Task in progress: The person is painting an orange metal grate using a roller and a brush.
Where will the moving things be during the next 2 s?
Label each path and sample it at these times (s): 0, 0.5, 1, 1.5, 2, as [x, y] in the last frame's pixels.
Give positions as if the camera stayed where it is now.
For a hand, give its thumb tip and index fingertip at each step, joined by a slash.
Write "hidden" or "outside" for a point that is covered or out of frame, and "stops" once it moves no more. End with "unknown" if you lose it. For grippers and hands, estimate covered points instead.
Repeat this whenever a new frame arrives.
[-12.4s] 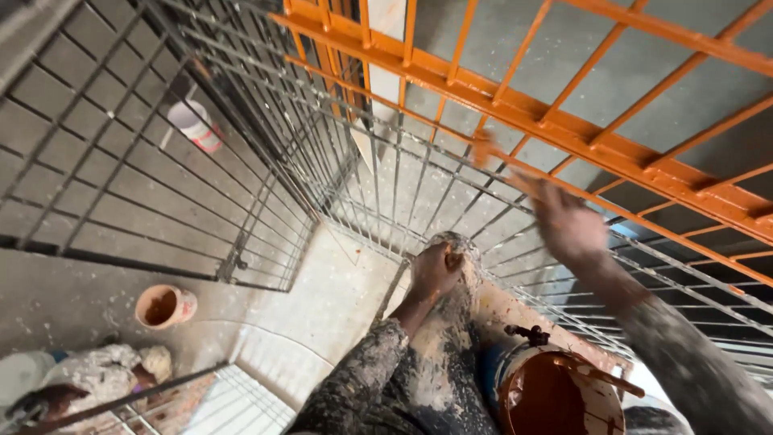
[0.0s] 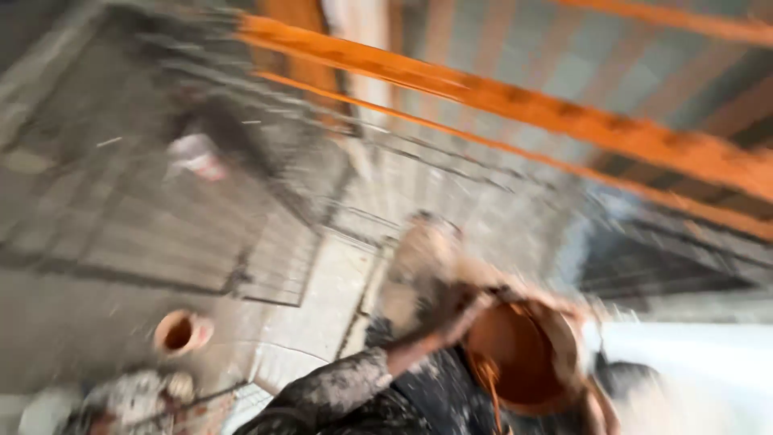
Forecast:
left hand: [482, 294]/[494, 292] [480, 303]/[489, 307] [505, 322]/[503, 298] [504, 325]/[500, 311] [492, 315]/[493, 308]

